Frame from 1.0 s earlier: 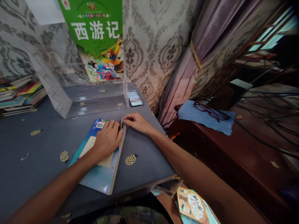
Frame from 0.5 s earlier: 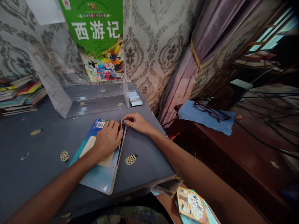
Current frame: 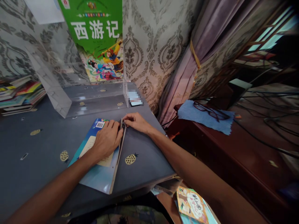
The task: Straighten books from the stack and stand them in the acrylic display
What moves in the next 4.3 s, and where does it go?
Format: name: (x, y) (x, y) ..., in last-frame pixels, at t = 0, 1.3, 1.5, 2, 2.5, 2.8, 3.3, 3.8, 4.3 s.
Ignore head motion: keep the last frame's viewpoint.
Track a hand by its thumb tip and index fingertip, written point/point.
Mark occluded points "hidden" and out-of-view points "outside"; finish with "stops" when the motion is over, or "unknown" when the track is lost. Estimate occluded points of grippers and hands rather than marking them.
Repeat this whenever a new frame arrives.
left hand: (122, 128)/(119, 130) (120, 128)/(118, 131) (121, 128)/(119, 131) (121, 128)/(119, 130) (121, 128)/(120, 130) (121, 128)/(120, 130) (119, 128)/(119, 129) (120, 131)/(124, 125) (121, 131)/(125, 125)
right hand: (124, 122)/(122, 123) (123, 121)/(121, 123) (121, 120)/(122, 124) (121, 120)/(122, 124) (123, 120)/(122, 124) (124, 121)/(122, 124) (125, 122)/(122, 123) (129, 120)/(125, 118) (130, 119)/(122, 117)

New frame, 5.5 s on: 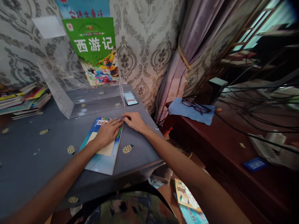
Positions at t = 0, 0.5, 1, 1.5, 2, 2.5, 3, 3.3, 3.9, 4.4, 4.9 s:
blue children's picture book: (103, 144) (102, 145) (103, 145) (102, 145) (104, 144) (103, 144) (103, 137) (103, 136) (99, 135) stops
left hand: (118, 128)/(123, 123) (118, 130)/(124, 125) (110, 127)/(114, 122) (99, 124)/(103, 120) (111, 126)/(117, 122) (119, 128)/(125, 123) (116, 121)/(121, 117) (116, 121)/(121, 119) (116, 144)/(121, 138) (109, 161)/(113, 152) (107, 159)/(114, 152)
right hand: (125, 118)/(120, 118) (123, 122)/(120, 121) (124, 122)/(120, 121) (124, 122)/(119, 121) (124, 121)/(120, 120) (125, 121)/(120, 120) (123, 117)/(117, 115) (122, 119)/(116, 116) (117, 121)/(115, 120) stops

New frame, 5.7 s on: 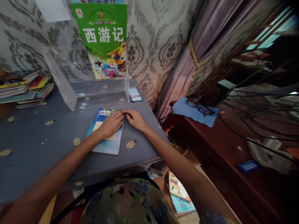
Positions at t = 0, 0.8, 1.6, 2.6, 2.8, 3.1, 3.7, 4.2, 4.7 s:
left hand: (123, 122)/(126, 118) (122, 123)/(126, 119) (115, 148)/(123, 142) (91, 162)/(100, 150) (83, 161)/(90, 148) (83, 156)/(88, 146) (90, 130)/(94, 128) (100, 112)/(103, 112) (118, 113)/(121, 114)
right hand: (127, 115)/(121, 112) (127, 116)/(120, 113) (127, 136)/(117, 132) (124, 154)/(115, 152) (124, 141)/(117, 138) (123, 122)/(120, 117) (123, 118)/(120, 114) stops

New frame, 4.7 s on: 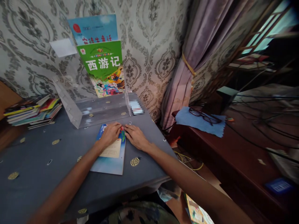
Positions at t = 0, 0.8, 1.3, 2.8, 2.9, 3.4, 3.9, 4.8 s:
blue children's picture book: (110, 147) (110, 148) (110, 149) (108, 150) (109, 151) (111, 149) (110, 141) (108, 149)
right hand: (125, 133)/(122, 128) (127, 131)/(124, 129) (125, 135)/(123, 133) (121, 141)/(118, 139) (121, 141)/(117, 139) (123, 144)/(120, 144) (120, 143)/(121, 142) (123, 156)/(118, 151)

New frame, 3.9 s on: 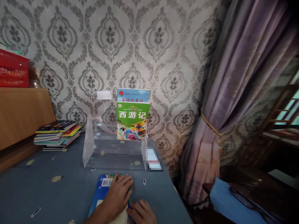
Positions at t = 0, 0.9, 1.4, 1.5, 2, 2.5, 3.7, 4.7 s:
blue children's picture book: (112, 202) (108, 221) (106, 220) (105, 220) (106, 220) (108, 219) outside (116, 192)
left hand: (129, 189)/(135, 182) (129, 188)/(132, 182) (128, 189)/(132, 182) (128, 192)/(132, 184) outside outside outside unknown
right hand: (124, 213)/(126, 212) outside outside outside outside outside outside/(124, 211) (131, 211)/(124, 204)

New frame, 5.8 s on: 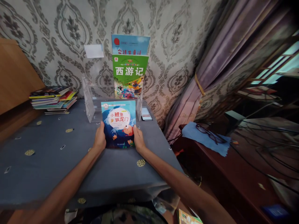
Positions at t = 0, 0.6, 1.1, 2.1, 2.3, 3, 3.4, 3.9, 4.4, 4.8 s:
blue children's picture book: (119, 124) (113, 118) (110, 117) (116, 125) (116, 125) (114, 125) (115, 121) (120, 115) (126, 106) (128, 97)
left hand: (102, 120)/(108, 123) (97, 116)/(102, 118) (93, 116)/(97, 117) (110, 125)/(109, 121) (110, 131)/(107, 122) (106, 133)/(104, 125) (108, 129)/(104, 121) (111, 121)/(109, 114) (117, 112)/(114, 105) (117, 104)/(113, 97)
right hand: (134, 125)/(128, 131) (127, 128)/(125, 132) (125, 133)/(125, 137) (129, 130)/(126, 129) (129, 130)/(125, 129) (128, 130)/(127, 131) (128, 127)/(128, 130) (131, 121)/(131, 123) (137, 113)/(135, 113) (139, 104)/(136, 104)

